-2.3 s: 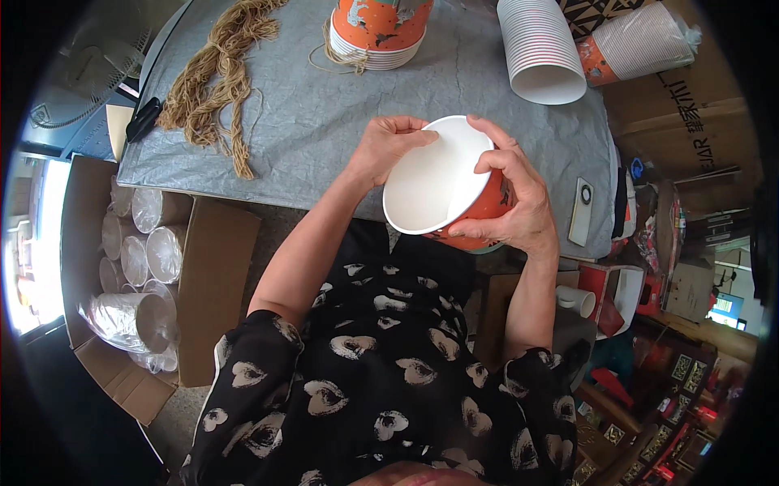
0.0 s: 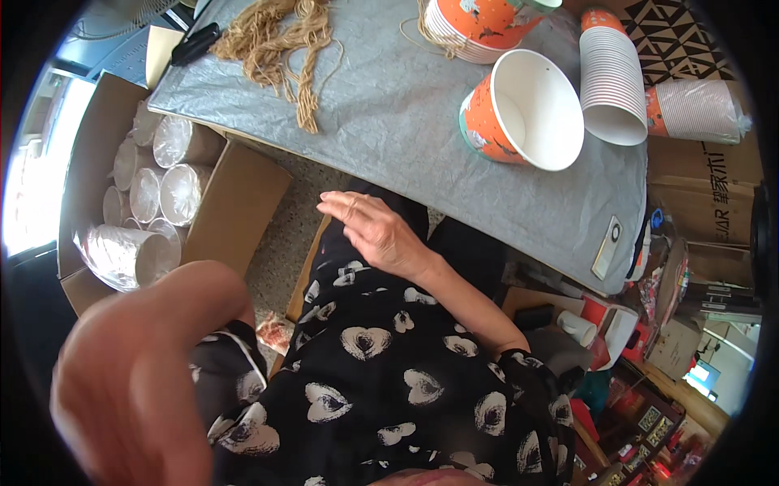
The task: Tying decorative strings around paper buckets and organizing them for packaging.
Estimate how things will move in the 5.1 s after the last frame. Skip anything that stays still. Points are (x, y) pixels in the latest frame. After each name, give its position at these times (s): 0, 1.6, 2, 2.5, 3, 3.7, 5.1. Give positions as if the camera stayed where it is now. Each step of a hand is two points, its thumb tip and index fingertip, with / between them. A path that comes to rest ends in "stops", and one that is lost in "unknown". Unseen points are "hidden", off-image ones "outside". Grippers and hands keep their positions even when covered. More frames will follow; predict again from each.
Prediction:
single piece of jute twine: hidden (447, 167) (463, 184) (450, 167) (460, 179) (467, 189) (524, 200)
right hand: (348, 228)/(329, 207) (465, 207)/(467, 198) (486, 206)/(484, 204) (444, 216)/(450, 182) (486, 205)/(484, 211) (504, 216)/(501, 220) (569, 197)/(565, 192)

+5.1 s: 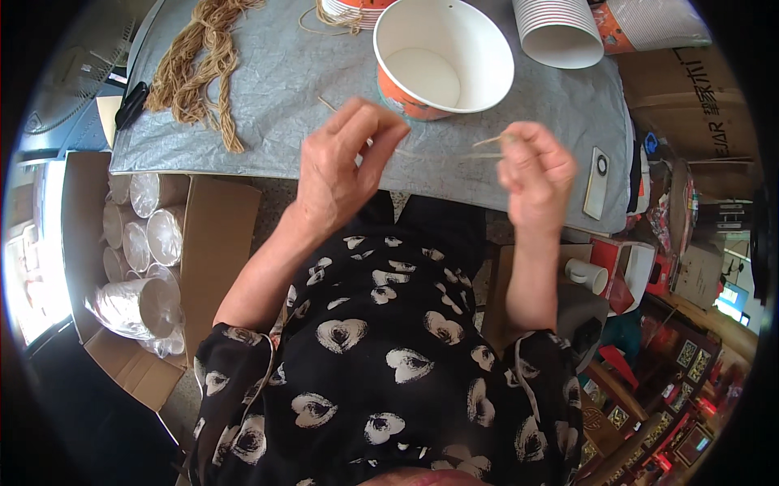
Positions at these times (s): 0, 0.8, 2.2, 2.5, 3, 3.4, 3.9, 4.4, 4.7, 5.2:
orange paper bucket with white inside: (441, 61) (443, 91) (443, 88) (443, 87) (441, 87) (443, 85) (417, 70) (422, 71) (383, 48) (383, 42)
single piece of jute twine: (456, 156) (463, 141) (462, 141) (463, 141) (461, 142) (455, 146) (461, 138) (456, 130) (412, 130) (412, 150)
left hand: (401, 134)/(395, 127) (404, 173)/(420, 157) (404, 172)/(419, 157) (403, 172)/(420, 156) (403, 172)/(423, 156) (406, 171)/(429, 155) (396, 144)/(428, 129) (407, 142)/(432, 127) (371, 112)/(391, 93) (390, 118)/(404, 105)
right hand: (510, 137)/(504, 133) (460, 145)/(464, 150) (462, 144)/(467, 146) (461, 143)/(469, 147) (457, 142)/(463, 142) (450, 148)/(454, 145) (488, 124)/(485, 107) (439, 140)/(426, 139) (415, 152)/(412, 155) (415, 170)/(415, 165)

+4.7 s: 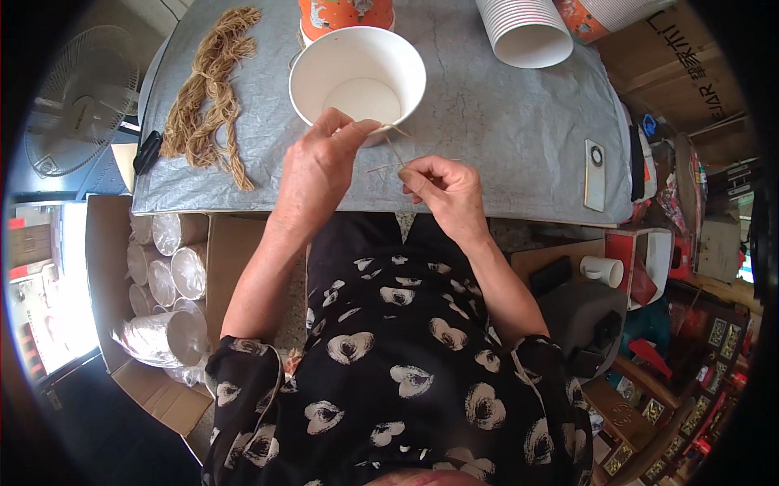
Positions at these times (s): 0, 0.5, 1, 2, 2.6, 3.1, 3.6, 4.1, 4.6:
single piece of jute twine: (397, 153) (399, 171) (417, 145) (439, 120) (433, 129) (446, 127) (438, 135) (431, 134) (424, 137)
left hand: (357, 143)/(373, 123) (375, 145)/(385, 132) (395, 116)/(392, 114) (427, 117)/(431, 127) (414, 124)/(418, 135) (439, 115)/(444, 141) (427, 129)/(436, 141) (411, 136)/(414, 139) (407, 145)/(410, 139)
right hand: (404, 173)/(402, 176) (404, 189)/(404, 184) (428, 159)/(433, 153) (445, 114)/(447, 130) (447, 114)/(451, 126) (457, 118)/(460, 127) (449, 127)/(457, 136) (442, 124)/(444, 131) (431, 114)/(426, 123)

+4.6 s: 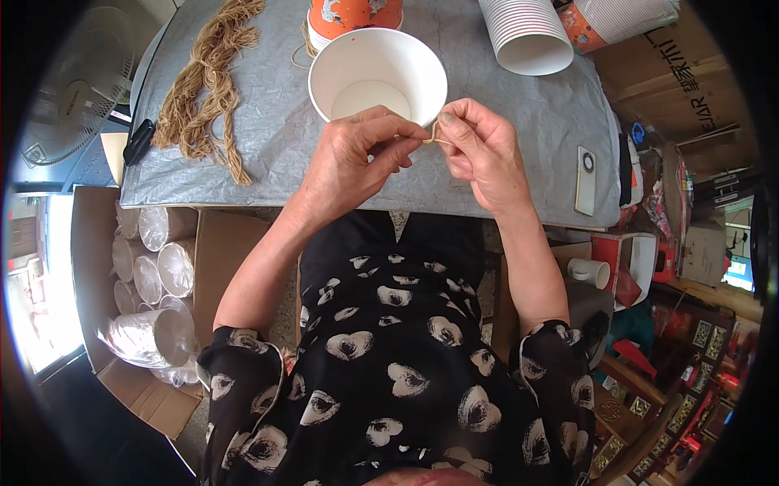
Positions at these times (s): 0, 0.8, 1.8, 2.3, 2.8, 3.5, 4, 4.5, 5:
single piece of jute twine: (435, 139) (424, 136) (423, 127) (422, 135) (427, 133) (418, 141) (425, 138) stops
left hand: (418, 146)/(421, 140) (416, 141)/(411, 134) (414, 129)/(413, 130) (415, 133)/(414, 134) (420, 140)/(420, 138) (415, 147)/(411, 141) (417, 140)/(410, 140) stops
right hand: (443, 117)/(437, 125) (429, 122)/(429, 133) (425, 141)/(428, 131) (425, 140)/(425, 138) (435, 130)/(429, 136) (427, 138)/(421, 134) (435, 139)/(429, 139) (428, 135)/(423, 140) (440, 130)/(429, 135)

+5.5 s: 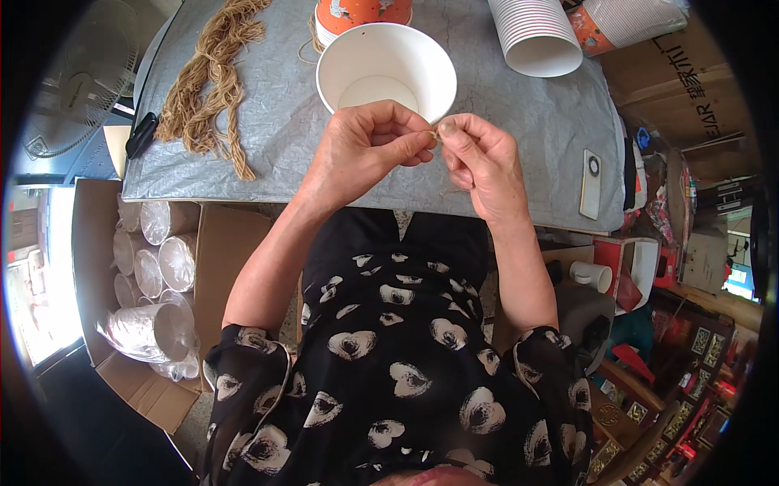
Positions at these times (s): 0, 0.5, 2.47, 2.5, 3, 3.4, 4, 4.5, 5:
orange paper bucket with white inside: (386, 74) (386, 74) (397, 80) (398, 80) (360, 77) (391, 79) stops
single piece of jute twine: (436, 134) (443, 128) (504, 131) (510, 133) (517, 118) (532, 101) (527, 129) (458, 144) (413, 164)
left hand: (426, 136)/(427, 136) (431, 127)/(435, 131) (421, 136)/(422, 128) (421, 137)/(421, 129) (409, 127)/(389, 130) (474, 142)/(469, 123) (400, 161)/(401, 160) (386, 166)/(383, 163) (399, 167)/(401, 163)
right hand: (448, 126)/(437, 132) (454, 124)/(447, 124) (538, 135)/(513, 136) (548, 138)/(522, 137) (559, 140)/(542, 137) (550, 128)/(544, 115) (547, 135)/(542, 119) (488, 146)/(495, 125) (420, 172)/(418, 166)

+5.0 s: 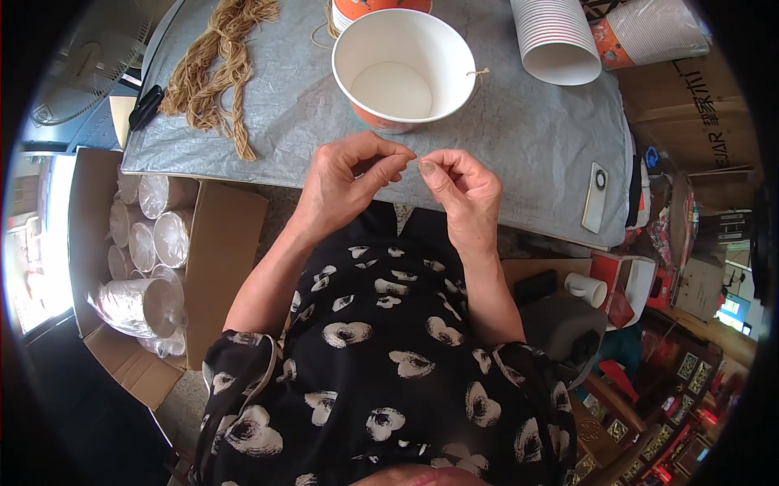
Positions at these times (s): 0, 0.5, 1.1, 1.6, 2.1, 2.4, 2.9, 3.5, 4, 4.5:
orange paper bucket with white inside: (402, 70) (402, 70) (412, 85) (395, 104) (391, 100) (391, 93) (372, 85) (381, 88) (387, 85) (387, 85)
single piece of jute twine: (416, 158) (519, 119) (451, 72) (428, 89) (465, 106) (462, 99) (421, 95) (409, 94) (430, 94) (430, 103)
left hand: (402, 160)/(404, 156) (351, 108)/(353, 86) (354, 137)/(359, 124) (340, 168)/(349, 156) (341, 165)/(349, 153) (348, 158)/(354, 148) (360, 152)/(377, 140) (362, 149)/(379, 137) (394, 152)/(395, 151) (387, 127)/(389, 112)
right hand: (424, 167)/(422, 161) (533, 89)/(528, 97) (403, 113)/(413, 124) (383, 150)/(396, 157) (379, 152)/(390, 158) (384, 152)/(376, 150) (430, 114)/(425, 82) (399, 164)/(393, 165) (410, 141)/(415, 132) (415, 141)/(422, 136)

